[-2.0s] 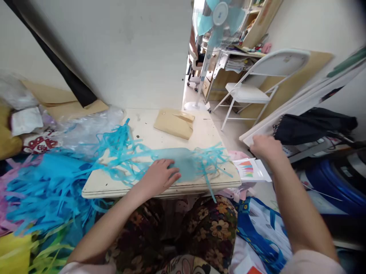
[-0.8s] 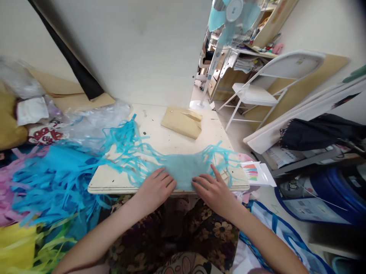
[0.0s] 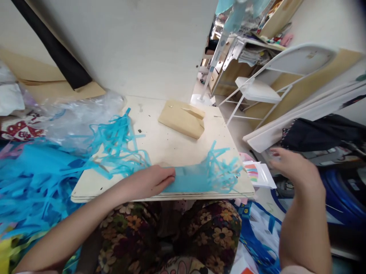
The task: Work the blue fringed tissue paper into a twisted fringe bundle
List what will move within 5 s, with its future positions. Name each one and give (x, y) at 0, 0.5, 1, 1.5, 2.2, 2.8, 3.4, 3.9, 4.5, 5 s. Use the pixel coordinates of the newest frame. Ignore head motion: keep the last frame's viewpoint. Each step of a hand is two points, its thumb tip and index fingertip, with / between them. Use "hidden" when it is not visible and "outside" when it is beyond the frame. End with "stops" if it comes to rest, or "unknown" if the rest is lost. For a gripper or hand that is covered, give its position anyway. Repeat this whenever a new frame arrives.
left hand: (175, 179)/(168, 186) (177, 181)/(171, 189) (181, 179)/(171, 180) (178, 182)/(172, 186) (179, 175)/(167, 185) (174, 174)/(163, 183) (176, 173)/(163, 181) (175, 174)/(163, 180) (175, 175)/(175, 178) (171, 175)/(172, 178)
right hand: (266, 160)/(263, 154) (192, 183)/(189, 183) (190, 180)/(189, 185) (188, 183)/(185, 185) (202, 179)/(209, 185) (200, 178)/(209, 186) (200, 177)/(209, 185) (199, 177)/(208, 184) (194, 179)/(193, 181) (199, 180)/(196, 181)

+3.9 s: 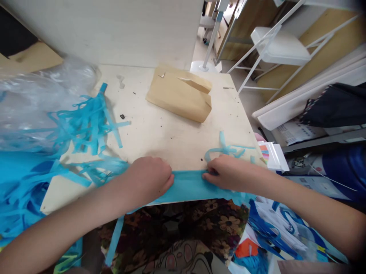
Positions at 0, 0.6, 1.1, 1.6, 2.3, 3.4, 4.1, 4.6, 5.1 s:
blue fringed tissue paper sheet: (186, 186) (184, 186) (186, 179) (186, 171) (185, 170) (188, 170) (184, 170) (186, 173) (184, 177)
left hand: (173, 174)/(159, 181) (173, 176)/(174, 178) (168, 177)/(170, 178) (182, 175)/(172, 170) (181, 185)/(172, 168) (173, 178)/(170, 176) (177, 181)/(182, 175) (180, 194)/(179, 178) (181, 206)/(175, 178)
right hand: (205, 174)/(216, 180) (199, 179)/(197, 179) (205, 180)/(201, 179) (187, 168)/(195, 162) (188, 178)/(199, 170) (206, 178)/(203, 173) (201, 180)/(198, 175) (196, 190)/(199, 181) (192, 203)/(196, 183)

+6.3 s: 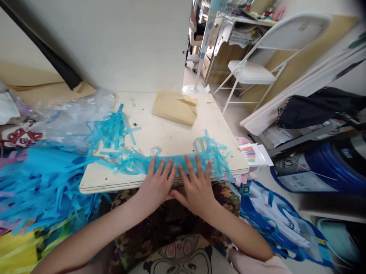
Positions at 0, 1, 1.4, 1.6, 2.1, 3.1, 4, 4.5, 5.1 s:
blue fringed tissue paper sheet: (177, 162) (180, 160) (183, 160) (182, 161) (183, 168) (180, 167) (175, 168) (181, 170) (181, 170)
left hand: (176, 190)/(176, 167) (198, 202)/(188, 158) (196, 198)/(187, 159) (189, 190)/(176, 158) (174, 183)/(181, 168) (174, 172)/(170, 176) (169, 165)/(164, 173) (168, 165)/(164, 172) (168, 162)/(165, 169)
right hand: (170, 191)/(177, 165) (183, 182)/(191, 157) (186, 180)/(191, 158) (184, 183)/(191, 159) (185, 186)/(191, 165) (188, 170)/(193, 173) (182, 167)/(182, 170) (197, 166)/(202, 171) (196, 167)/(201, 172)

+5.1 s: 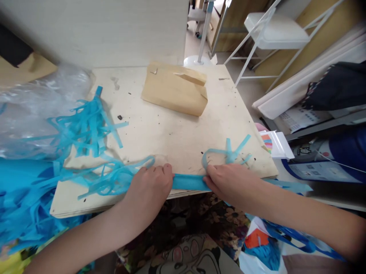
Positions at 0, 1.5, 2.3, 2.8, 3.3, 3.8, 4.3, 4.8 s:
blue fringed tissue paper sheet: (186, 182) (182, 184) (182, 183) (183, 179) (183, 174) (184, 175) (189, 187) (189, 193)
left hand: (168, 172)/(164, 180) (167, 176)/(168, 168) (165, 175)/(167, 167) (167, 171)/(169, 165) (217, 216)/(202, 177) (194, 200)/(177, 174) (186, 202)/(191, 190) (183, 203)/(188, 193)
right hand: (207, 177)/(213, 183) (191, 196)/(176, 174) (211, 197)/(203, 177) (192, 203)/(203, 169) (200, 191)/(202, 167) (195, 194)/(203, 167) (199, 201)/(203, 178) (224, 199)/(224, 165)

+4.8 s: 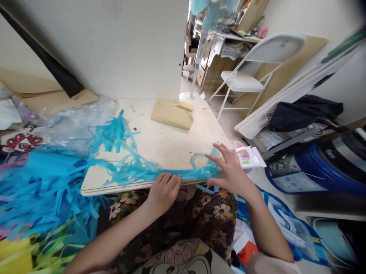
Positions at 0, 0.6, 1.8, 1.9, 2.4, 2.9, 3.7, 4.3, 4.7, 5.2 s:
left hand: (178, 181)/(181, 175) (177, 179)/(181, 176) (179, 178)/(181, 174) (179, 179)/(182, 174) (178, 177)/(180, 174) (173, 170)/(168, 175) (173, 166)/(168, 173) (174, 166)/(168, 173) (170, 166)/(172, 167) (176, 170)/(179, 170)
right hand: (204, 177)/(204, 157) (208, 159)/(205, 161) (233, 162)/(226, 170) (233, 153)/(228, 159) (184, 175)/(183, 174) (198, 171)/(194, 170) (198, 167)/(202, 169) (199, 166)/(203, 169) (195, 166)/(194, 167) (190, 173)/(189, 172)

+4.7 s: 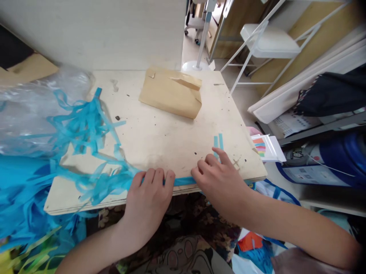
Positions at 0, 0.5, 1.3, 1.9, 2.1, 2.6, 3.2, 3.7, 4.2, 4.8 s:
blue fringed tissue paper sheet: (183, 181) (181, 181) (175, 182) (173, 181) (173, 181) (175, 180) (176, 180) (179, 186) (172, 189) (178, 188)
left hand: (165, 178)/(167, 177) (173, 186)/(178, 181) (171, 206)/(169, 189) (166, 207)/(164, 191) (165, 206)/(164, 190) (167, 204)/(165, 192) (167, 204)/(165, 191) (165, 196)/(170, 188) (166, 194)/(169, 191) (168, 188)/(166, 190)
right hand: (201, 176)/(199, 177) (193, 189)/(192, 182) (185, 195)/(168, 176) (182, 194)/(162, 178) (181, 194)/(160, 177) (186, 193)/(172, 172) (208, 193)/(201, 173) (196, 191)/(203, 170) (178, 193)/(177, 191) (196, 188)/(196, 190)

